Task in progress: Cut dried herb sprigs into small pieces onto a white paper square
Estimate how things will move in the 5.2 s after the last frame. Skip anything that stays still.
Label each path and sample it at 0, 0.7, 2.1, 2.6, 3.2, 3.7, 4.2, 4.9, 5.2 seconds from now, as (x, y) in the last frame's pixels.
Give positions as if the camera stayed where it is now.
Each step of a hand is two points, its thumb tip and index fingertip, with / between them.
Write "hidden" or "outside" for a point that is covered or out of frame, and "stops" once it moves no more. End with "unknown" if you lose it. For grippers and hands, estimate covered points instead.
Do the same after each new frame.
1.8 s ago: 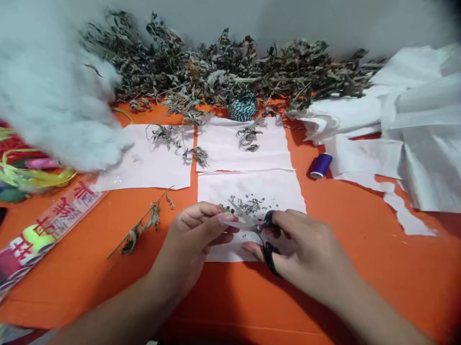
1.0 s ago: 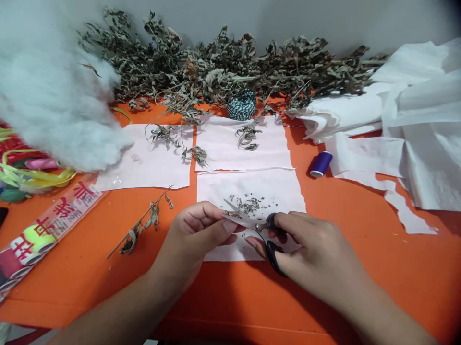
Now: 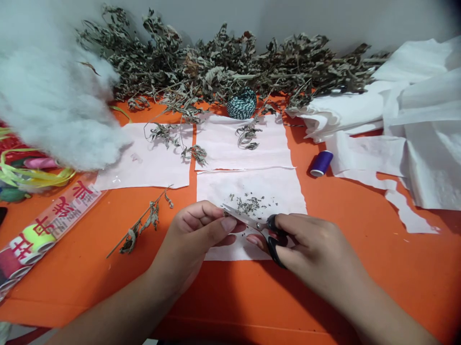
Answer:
right hand: (258, 232)/(286, 249) (257, 233)/(285, 249) (254, 238)/(287, 251) (253, 243)/(285, 249) (253, 241)/(288, 250) (254, 244)/(289, 251) (256, 248)/(287, 250) (256, 246)/(285, 248) (254, 243)/(289, 248)

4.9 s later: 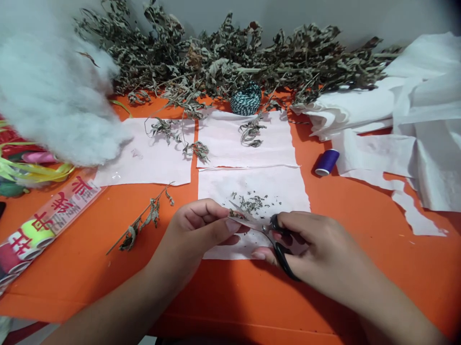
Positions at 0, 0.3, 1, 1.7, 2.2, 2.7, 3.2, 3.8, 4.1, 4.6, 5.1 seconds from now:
black-handled scissors: (265, 229) (264, 229) (263, 228) (264, 227) (277, 215) (279, 214) (283, 213) (282, 213) (280, 213) (275, 216) (297, 233)
small dried herb piece: (235, 214) (236, 215) (235, 213) (234, 211) (234, 205) (240, 208) (242, 211) (241, 206) (242, 207) (237, 208) (259, 236)
left hand: (242, 219)/(228, 219) (243, 221)/(232, 217) (242, 220)/(231, 217) (241, 219)/(231, 214) (237, 210)/(228, 208) (238, 211)/(231, 207) (241, 213)/(235, 209) (238, 209)/(232, 202) (238, 212)/(235, 202) (234, 207)/(225, 198) (261, 237)/(250, 218)
right hand: (259, 246)/(289, 249) (257, 243)/(293, 249) (256, 244)/(286, 247) (254, 243)/(288, 246) (264, 227)/(296, 239) (265, 226)/(295, 237) (268, 224)/(299, 239) (268, 224)/(299, 239) (266, 225)/(296, 240) (264, 224)/(295, 242) (263, 239)/(267, 245)

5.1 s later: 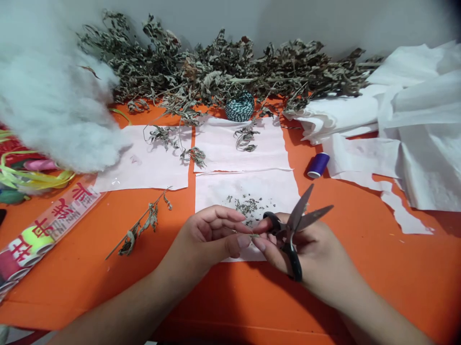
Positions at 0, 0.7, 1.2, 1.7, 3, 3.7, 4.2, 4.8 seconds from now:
black-handled scissors: (288, 233) (289, 244) (281, 238) (258, 247) (256, 244) stops
small dried herb piece: (253, 237) (258, 253) (247, 238) (228, 229) (228, 224) stops
left hand: (254, 237)/(244, 220) (261, 260)/(262, 243) (248, 243)/(242, 231) (222, 234)/(203, 235) (229, 228)/(210, 235) (230, 226)/(210, 232) (227, 225)/(211, 231) (226, 227)/(210, 234)
right hand: (257, 240)/(261, 246) (263, 266)/(273, 268) (257, 259)/(274, 261) (254, 261)/(271, 262) (242, 254)/(279, 259) (241, 253)/(280, 260) (241, 258)/(275, 259) (242, 257)/(276, 258)

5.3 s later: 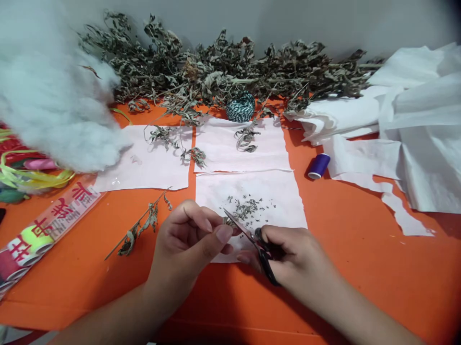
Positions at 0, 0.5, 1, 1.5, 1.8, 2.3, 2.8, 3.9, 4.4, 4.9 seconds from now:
black-handled scissors: (255, 243) (254, 243) (254, 243) (254, 242) (253, 243) (254, 242) (254, 241) (256, 242) (260, 228) (261, 225)
small dried herb piece: (227, 221) (226, 221) (226, 220) (226, 221) (225, 220) (227, 220) (226, 219) (228, 220) (229, 218) (228, 210)
left hand: (226, 227)/(208, 235) (229, 226)/(209, 233) (228, 225)/(209, 233) (228, 224)/(207, 233) (228, 225)/(207, 233) (230, 227)/(209, 233) (229, 225)/(208, 231) (232, 225)/(210, 229) (234, 219)/(216, 212) (223, 212)/(212, 212)
right hand: (242, 253)/(281, 259) (247, 252)/(281, 260) (244, 258)/(275, 260) (243, 251)/(280, 262) (243, 262)/(271, 262) (245, 253)/(278, 259) (244, 257)/(272, 258) (246, 256)/(278, 260) (251, 240)/(283, 251) (255, 238)/(286, 252)

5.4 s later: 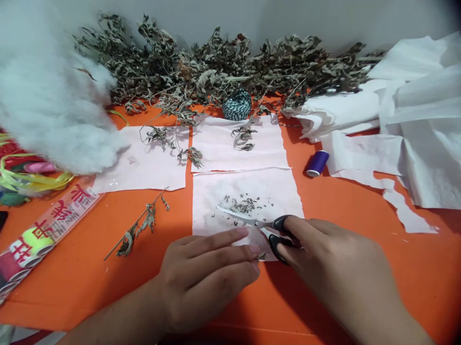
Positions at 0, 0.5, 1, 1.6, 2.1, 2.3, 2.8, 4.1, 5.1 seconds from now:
black-handled scissors: (259, 224) (261, 231) (275, 231) (275, 221) (271, 221) (274, 222) (257, 241) (254, 242) (252, 239)
small dried herb piece: hidden hidden hidden (236, 224) (229, 220) (227, 223) (231, 242) (231, 241) (229, 237)
left hand: (246, 267)/(256, 274) (236, 255)/(256, 253) (233, 245)/(253, 246) (236, 225)/(222, 220) (227, 219)/(214, 209) (226, 222)/(215, 191) (233, 242)/(233, 204) (236, 236)/(231, 213) (228, 230)/(225, 212)
right hand: (288, 236)/(292, 243) (293, 242)/(302, 254) (303, 242)/(317, 253) (282, 237)/(285, 244) (281, 241)/(284, 240) (278, 247)/(294, 250) (263, 267)/(271, 255) (259, 267)/(270, 258) (261, 263)/(277, 264)

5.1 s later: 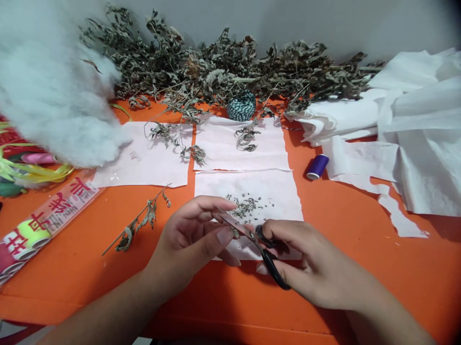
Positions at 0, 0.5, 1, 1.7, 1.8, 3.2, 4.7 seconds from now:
black-handled scissors: (254, 238) (251, 228) (247, 228) (248, 227) (249, 229) (247, 226) (249, 224)
small dried herb piece: (235, 233) (224, 211) stops
left hand: (235, 227)/(232, 209) (223, 210)/(214, 190) (223, 213)/(211, 200) (224, 213)/(210, 204) (223, 212)/(210, 203) (223, 212)/(209, 212) (224, 210)/(207, 212)
right hand: (262, 261)/(278, 263) (255, 255)/(268, 250) (255, 250)/(265, 248) (260, 247)/(270, 252) (260, 251)/(269, 252) (259, 243)/(269, 249) (260, 247)/(268, 246)

